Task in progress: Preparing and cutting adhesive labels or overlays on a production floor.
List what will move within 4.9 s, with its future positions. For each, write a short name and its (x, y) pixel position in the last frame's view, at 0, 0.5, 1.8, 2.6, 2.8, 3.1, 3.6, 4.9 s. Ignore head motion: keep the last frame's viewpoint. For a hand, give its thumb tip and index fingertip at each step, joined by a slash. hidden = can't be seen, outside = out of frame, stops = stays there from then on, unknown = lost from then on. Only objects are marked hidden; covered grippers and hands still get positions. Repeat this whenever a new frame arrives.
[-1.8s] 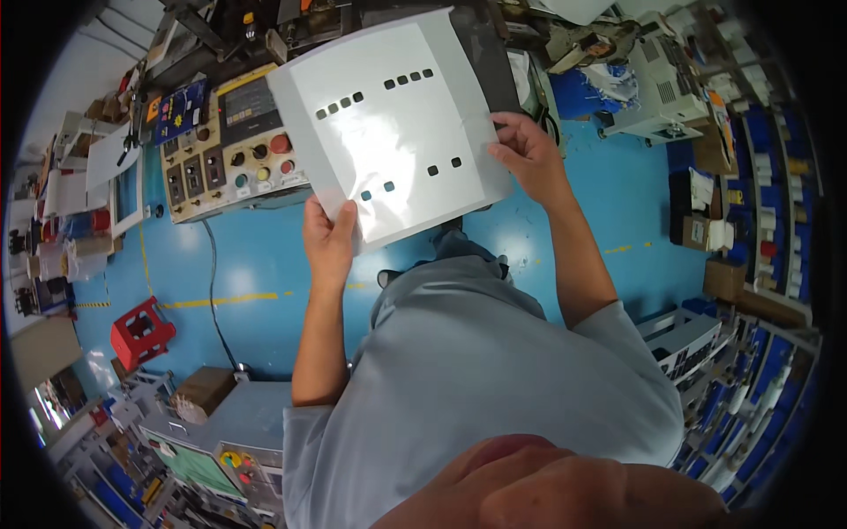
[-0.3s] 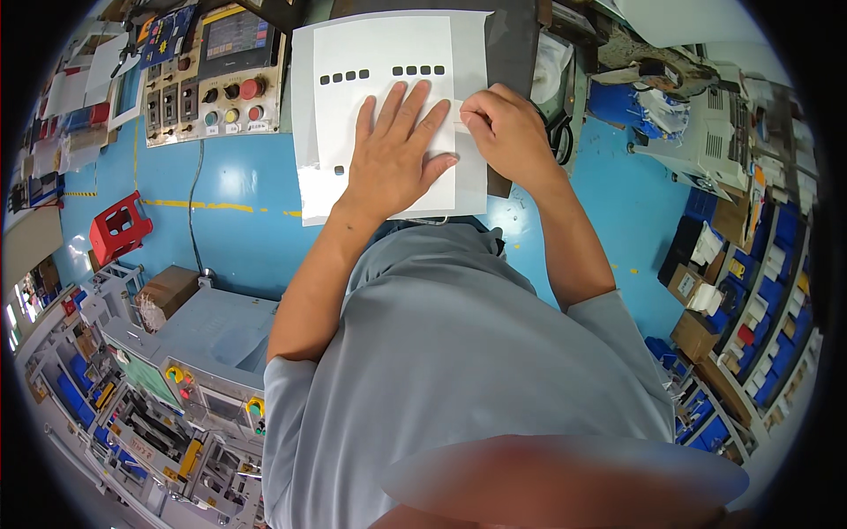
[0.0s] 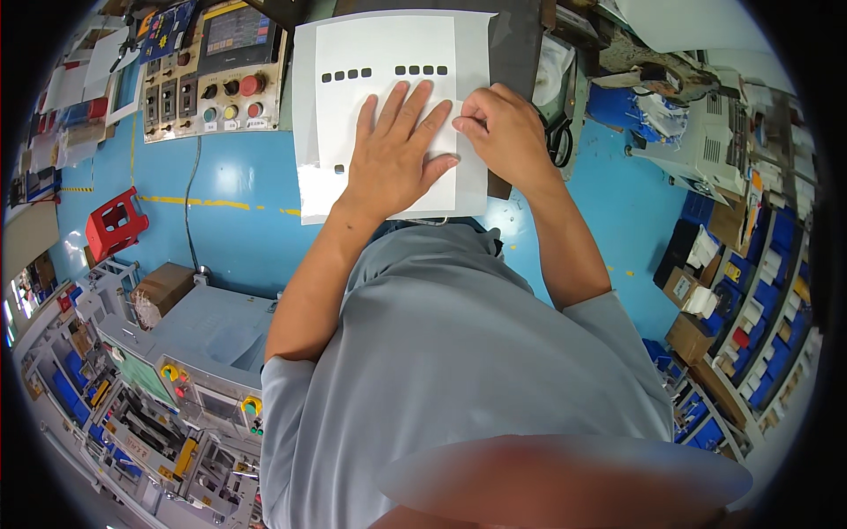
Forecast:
white sheet with square cutouts on translucent liner: (393, 116) (393, 116) (380, 160) (381, 191) (382, 192) stops
black utility knife: hidden hidden hidden (527, 155) (465, 179) (459, 170) (450, 168) (450, 169)
right hand: (462, 121)/(475, 115) (471, 124)/(475, 119) (534, 102)/(531, 92) (542, 174)/(539, 160) (487, 192)/(482, 173) (483, 185)/(466, 160) (484, 182)/(460, 158) (480, 182)/(458, 160)

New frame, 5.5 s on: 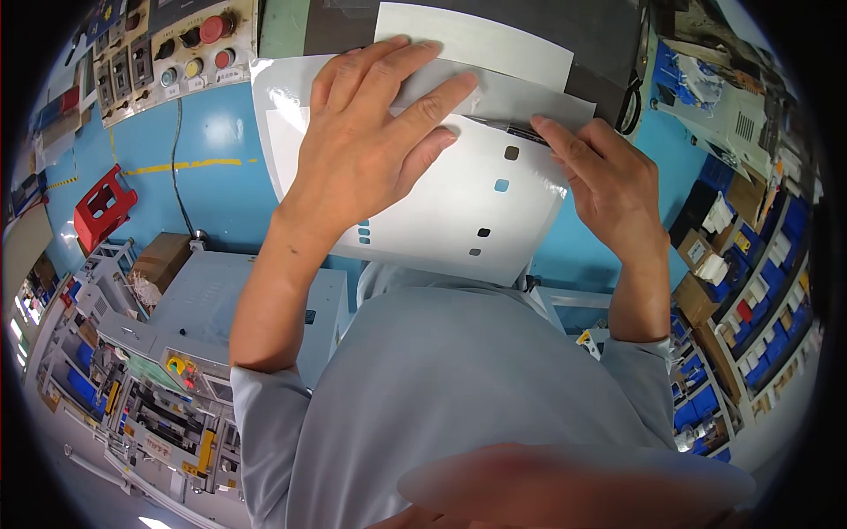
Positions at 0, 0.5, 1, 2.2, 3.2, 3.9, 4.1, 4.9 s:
white sheet with square cutouts on translucent liner: (421, 164) (383, 221) (370, 137) (203, 389) (235, 410) stops
black utility knife: (521, 132) (561, 128) hidden (164, 368) (189, 381) (488, 323) (608, 270) (768, 197)
left hand: (440, 135)/(465, 84) (405, 92)/(366, 66) (251, 174)/(213, 164) (332, 429)/(335, 425) (325, 410)/(324, 405) (458, 326)/(462, 319) (593, 282)/(600, 270) (724, 187)/(719, 181)
right hand: (569, 156)/(542, 124) (550, 128)/(561, 104) (528, 41)/outside (175, 372)/(175, 367) (203, 383)/(206, 371) (471, 339)/(464, 329) (596, 274)/(596, 267) (761, 185)/(753, 192)

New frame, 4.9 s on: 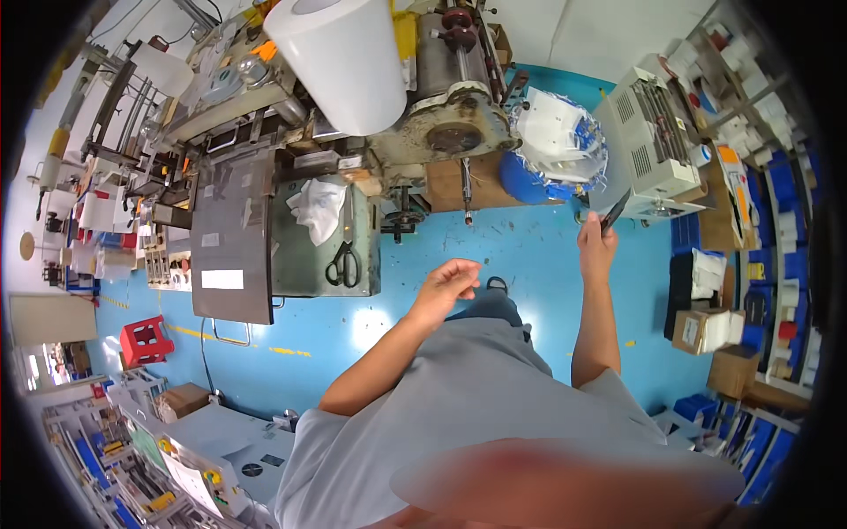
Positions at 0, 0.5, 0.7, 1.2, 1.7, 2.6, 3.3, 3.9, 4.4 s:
black utility knife: (614, 213) (628, 128) (615, 128) (461, 236) (310, 257) hidden hidden hidden hidden
clear plastic ruler: hidden hidden hidden hidden hidden hidden hidden (159, 460) (134, 449)
left hand: (473, 268)/(480, 265) (517, 243)/(518, 243) (517, 240)/(517, 240) (421, 270)/(416, 269) (251, 306)/(232, 290) (160, 315)/(154, 312) (116, 462)/(112, 467) unknown
right hand: (591, 211)/(588, 228) (611, 134)/(612, 139) (607, 141)/(604, 140) (473, 242)/(472, 255) (321, 265)/(315, 252) (208, 231)/(215, 217) (130, 396)/(129, 396) (175, 464)/(171, 470) (138, 456)/(138, 458)

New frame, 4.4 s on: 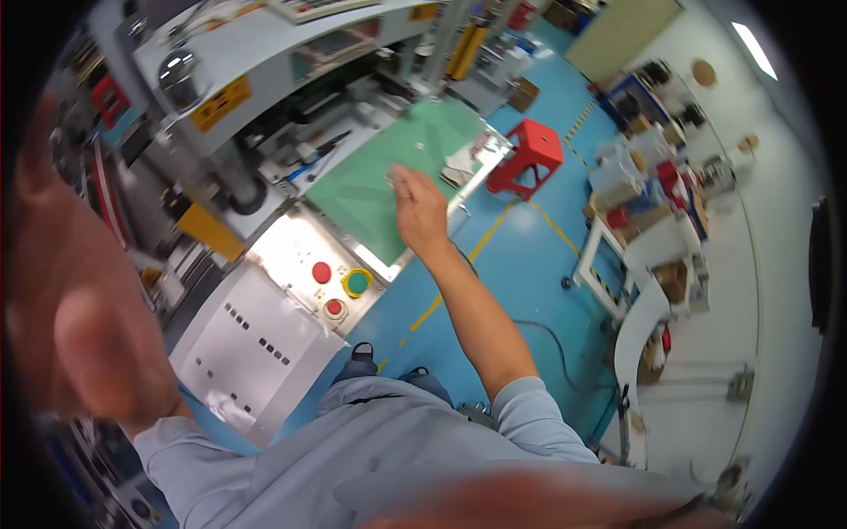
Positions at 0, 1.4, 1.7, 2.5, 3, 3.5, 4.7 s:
clear plastic ruler: (413, 189) outside outside outside stops
right hand: (393, 184)/(390, 172) outside outside outside stops

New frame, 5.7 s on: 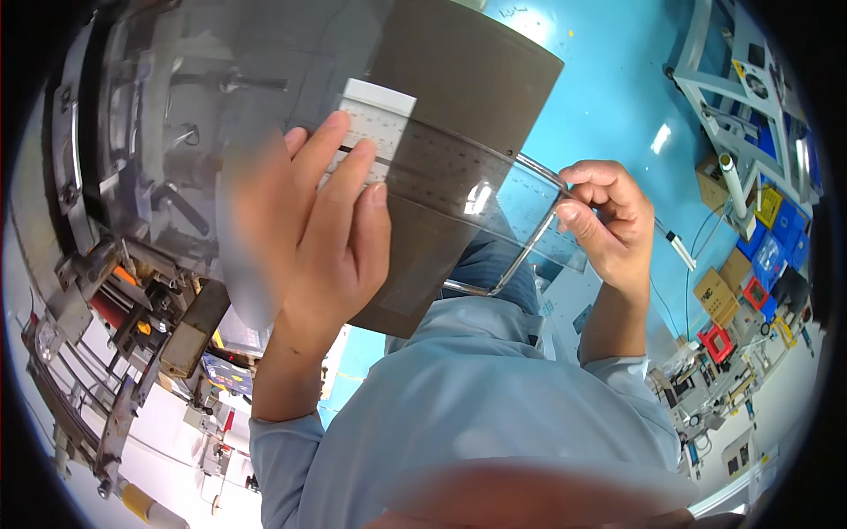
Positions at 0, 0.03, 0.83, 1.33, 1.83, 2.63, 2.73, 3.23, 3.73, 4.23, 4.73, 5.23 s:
clear plastic ruler: (457, 179) (460, 179) (433, 269) (433, 269) (432, 270) (431, 270) (429, 266) (420, 278) (415, 279) (424, 269) (326, 162) (242, 113)
left hand: (366, 189)/(365, 154) (367, 192)/(367, 158) (365, 305)/(358, 283) (368, 303)/(353, 274) (367, 302)/(354, 274) (368, 302)/(355, 276) (365, 301)/(352, 276) (360, 300)/(348, 276) (354, 301)/(343, 275) (362, 300)/(348, 275) (317, 308)/(289, 298) (363, 263)/(323, 254)
right hand: (558, 207)/(563, 178) (559, 209)/(562, 179) (503, 301)/(502, 279) (502, 307)/(503, 286) (502, 306)/(502, 286) (502, 306)/(501, 289) (500, 304)/(498, 289) (490, 308)/(494, 292) (487, 309)/(491, 294) (496, 308)/(495, 289) (372, 141)/(316, 132) outside

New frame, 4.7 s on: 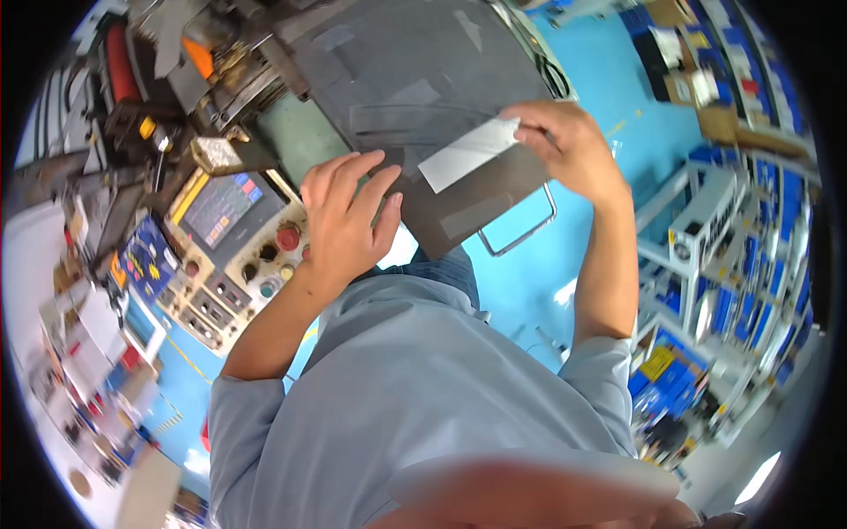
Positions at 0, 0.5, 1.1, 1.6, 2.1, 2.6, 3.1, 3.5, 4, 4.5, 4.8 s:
black utility knife: hidden hidden hidden hidden (586, 118) (556, 136) (549, 136) (549, 137) (516, 85) (521, 91) (532, 83)
clear plastic ruler: (443, 130) (413, 65) stops
left hand: (392, 197)/(395, 172) (437, 191)/(429, 166) (438, 198)/(429, 173) (425, 200)/(410, 178) (504, 173)/(506, 158) (514, 156)/(512, 140) (519, 147)/(513, 134) (514, 144)/(513, 137) (507, 144)/(508, 138) (465, 174)/(455, 151) (488, 160)/(483, 140)
right hand: (519, 132)/(508, 111) (528, 32)/(522, 20) (496, 87)/(485, 68) (535, 111)/(528, 99) (600, 143)/(584, 130) (579, 147)/(584, 155) (573, 147)/(582, 163) (574, 148)/(582, 163) (522, 119)/(526, 114) (523, 127)/(520, 111) (524, 126)/(521, 113)

